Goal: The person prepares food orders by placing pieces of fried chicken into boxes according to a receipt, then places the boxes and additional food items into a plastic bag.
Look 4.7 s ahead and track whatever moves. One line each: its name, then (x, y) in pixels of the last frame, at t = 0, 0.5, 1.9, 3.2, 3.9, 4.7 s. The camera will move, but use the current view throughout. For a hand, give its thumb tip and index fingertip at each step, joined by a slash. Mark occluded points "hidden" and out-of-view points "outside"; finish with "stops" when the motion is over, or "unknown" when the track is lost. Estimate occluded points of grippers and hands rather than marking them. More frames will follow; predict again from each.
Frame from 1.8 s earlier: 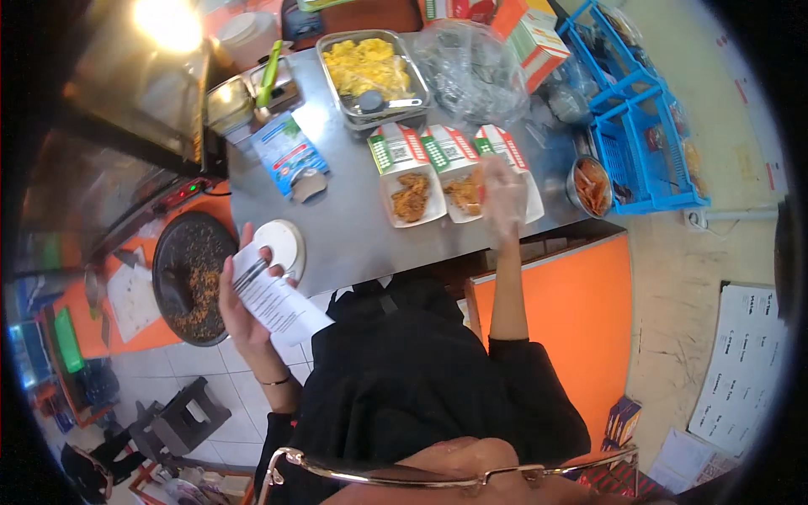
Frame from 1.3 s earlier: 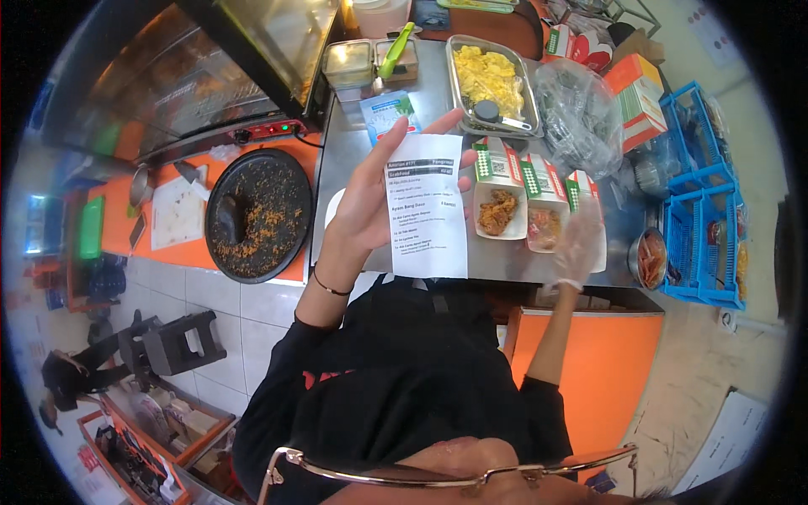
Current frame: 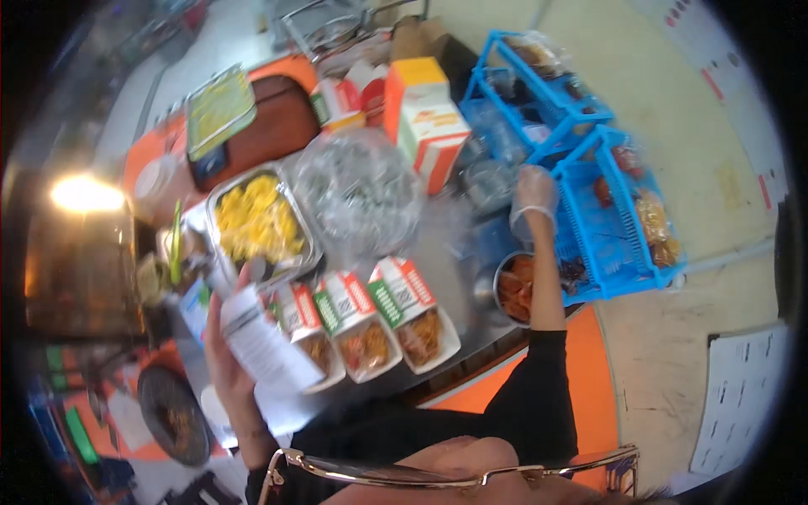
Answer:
white paper receipt: (265, 343) (241, 375) hidden hidden hidden hidden
fried chicken takeaway box: (309, 341) (309, 341) (309, 341) (313, 348) (306, 369) hidden
fried chicken takeaway box: (359, 332) (359, 332) (359, 332) (366, 328) (365, 325) (326, 414)
fried chicken takeaway box: (415, 321) (415, 321) (415, 321) (422, 315) (417, 305) (426, 443)
dark sauce packet: hidden hidden (314, 354) (314, 354) (313, 374) hidden
left hand: (213, 293)/(247, 266) (189, 336)/(207, 318) (258, 403)/(216, 390) (292, 328)/(295, 329) (280, 353)/(284, 352) (349, 365)/(357, 359)
right hand: (526, 166)/(526, 170) (532, 113)/(536, 112) (229, 353)/(226, 326) (398, 324)/(403, 328) (407, 320)/(411, 320) (378, 453)/(383, 447)

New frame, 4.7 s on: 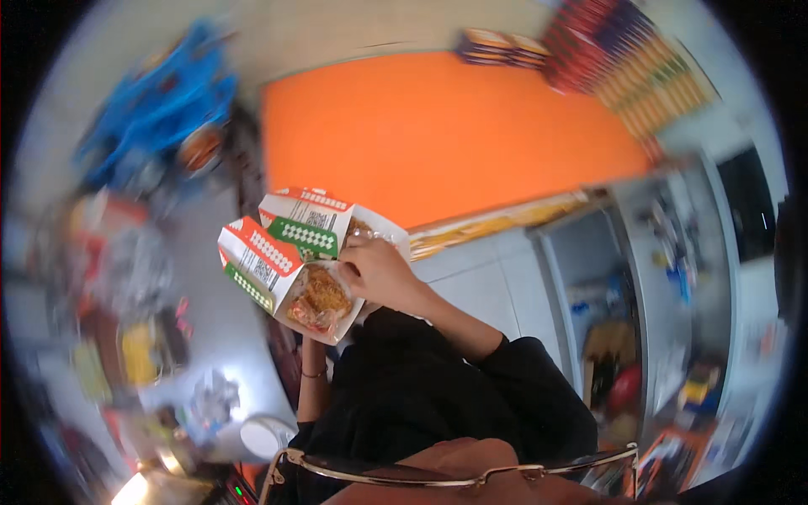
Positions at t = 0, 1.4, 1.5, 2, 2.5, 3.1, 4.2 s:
white paper receipt: hidden hidden hidden (421, 426) (430, 411) (429, 405) (441, 379)
fried chicken takeaway box: hidden outside (604, 489) (607, 491) (607, 491) (607, 491) outside
fried chicken takeaway box: (300, 288) (605, 424) (625, 395) stops
fried chicken takeaway box: (341, 227) (607, 497) (619, 471) stops
dark sauce packet: hidden (529, 499) (538, 496) (591, 473) (591, 473) (591, 473) outside
black pen: hidden (539, 230) (539, 230) (502, 371) (450, 479) (496, 376) (479, 302)
left hand: (319, 286)/(322, 281) (535, 417)/(524, 376) (540, 402)/(533, 349) (446, 417)/(461, 379) (414, 441)/(441, 394) (412, 442)/(411, 423) outside/(493, 495)
right hand: (344, 266)/(344, 262) (647, 399)/(649, 391) (597, 280)/(595, 278) (652, 309)/(631, 295) (453, 448)/(450, 439) (482, 394)/(491, 371) outside

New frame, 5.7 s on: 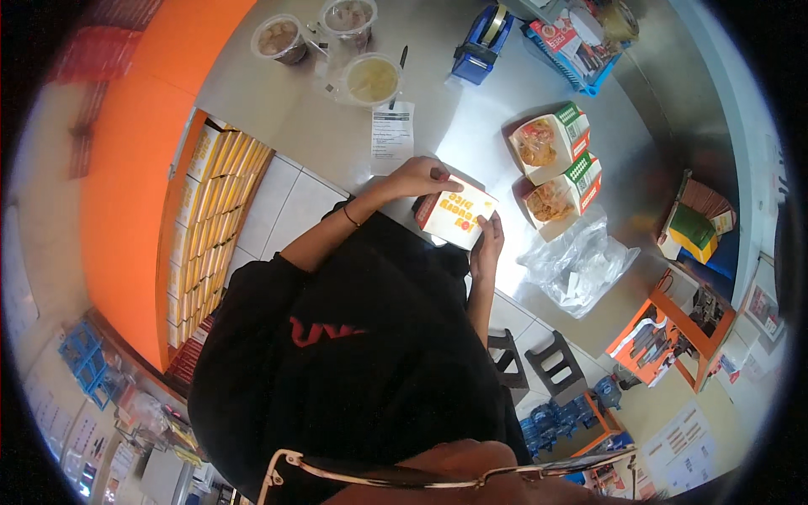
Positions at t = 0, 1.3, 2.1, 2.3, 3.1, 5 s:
fried chicken takeaway box: (458, 212) (465, 134) stops
fried chicken takeaway box: (559, 198) (559, 198) (502, 235) (499, 227) (495, 213) (485, 236)
crumpled clear plastic bag: (578, 261) (580, 274) (623, 272) stops
left hand: (455, 188)/(446, 175) (520, 240)/(538, 233) (459, 254)/(478, 249) (449, 240)/(455, 224) (458, 214)/(452, 188) (483, 213)/(464, 198)
right hand: (481, 214)/(485, 202) (544, 259)/(554, 249) (500, 280)/(493, 261) (501, 272)/(492, 244) (487, 239)/(505, 236) (508, 230)/(519, 217)

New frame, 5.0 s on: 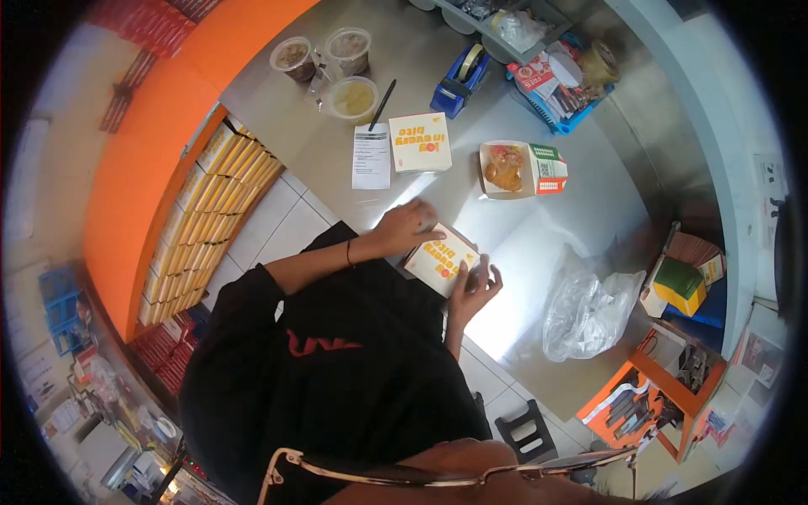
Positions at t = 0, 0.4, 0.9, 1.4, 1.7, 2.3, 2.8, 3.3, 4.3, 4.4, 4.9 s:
fried chicken takeaway box: (519, 169) (519, 169) (518, 184) (491, 221) (498, 212) (487, 230) (471, 255) (469, 246) hidden hidden hidden
fried chicken takeaway box: (443, 261) (441, 143) (422, 121) stops
left hand: (443, 238)/(429, 224) (428, 158)/(414, 125) (487, 239)/(503, 231) (446, 246)/(454, 244) (480, 207)/(476, 190) (487, 200)/(473, 193) (474, 220)/(473, 211) (467, 240)/(484, 227) outside outside outside
right hand: (469, 261)/(484, 251) (464, 142)/(476, 137) (547, 166)/(542, 164) (504, 265)/(490, 240) (505, 223)/(517, 227) (511, 230)/(509, 227) (496, 256)/(498, 248) (471, 244)/(489, 231) outside outside outside

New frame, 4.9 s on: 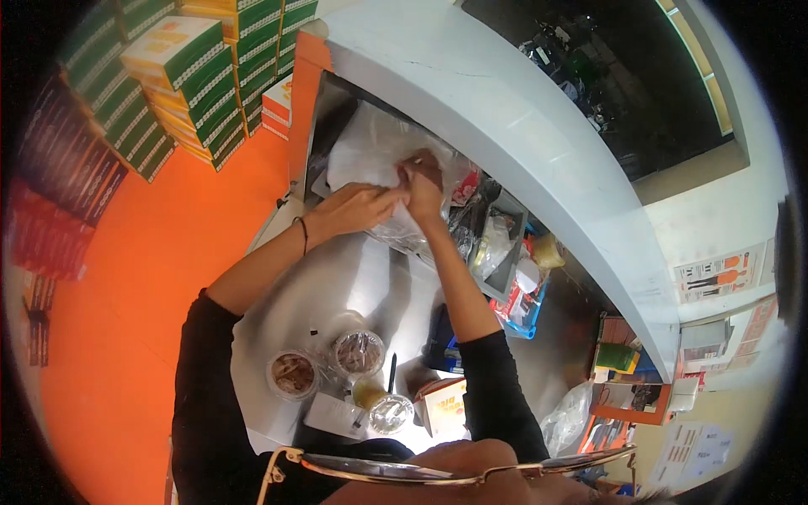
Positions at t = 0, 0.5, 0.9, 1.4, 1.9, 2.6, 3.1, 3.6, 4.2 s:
fried chicken takeaway box: hidden hidden hidden hidden (481, 403) (481, 403) (481, 403) (481, 403) (455, 392)
clear plastic carrier bag: (389, 183) (381, 185) (390, 182) (384, 186) (492, 330) outside outside outside outside
left hand: (393, 210)/(395, 198) (381, 174)/(390, 177) (398, 197)/(395, 178) (386, 196)/(388, 176) (384, 243)/(398, 220) outside outside outside outside
right hand: (398, 169)/(402, 166) (391, 182)/(393, 170) (410, 183)/(412, 180) (393, 199)/(393, 198) (642, 352)/(633, 338) outside (513, 499)/(513, 497) (476, 481)/(490, 469) (452, 383)/(466, 369)

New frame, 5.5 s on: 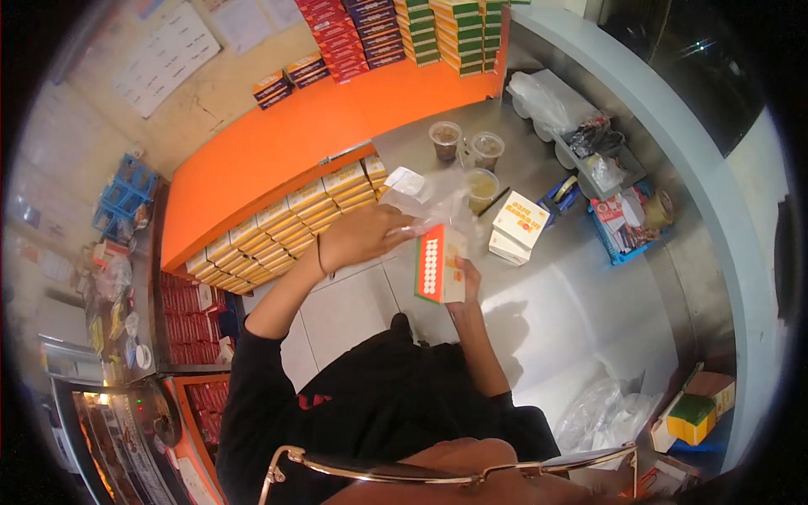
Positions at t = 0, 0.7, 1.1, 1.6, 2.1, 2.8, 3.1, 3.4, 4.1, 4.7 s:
fried chicken takeaway box: (442, 264) (538, 220) (557, 308) (573, 297) (583, 275) stops
fried chicken takeaway box: (520, 217) (520, 217) (520, 217) (520, 217) (524, 218) (513, 319) (544, 333) (556, 325) (551, 309) (546, 325)
clear plastic carrier bag: (436, 208) (503, 265) (537, 337) (547, 317) (556, 286) (556, 286) (562, 305) (560, 324) (555, 307) (549, 317)
left hand: (414, 237)/(423, 217) (407, 340)/(415, 332) (556, 278)/(560, 263) (528, 323)/(542, 339) (501, 238)/(492, 241) (498, 308)/(518, 289) (501, 303)/(541, 277) (506, 364)/(527, 356) (520, 375)/(524, 367) (508, 354)/(517, 351)
right hand: (456, 257)/(439, 243) (533, 227)/(545, 211) (571, 316)/(560, 293) (572, 303)/(589, 299) (525, 227)/(546, 225) (530, 317)/(527, 293) (555, 343)/(551, 342) (573, 332)/(570, 334) (543, 315)/(566, 302) (520, 346)/(558, 310)

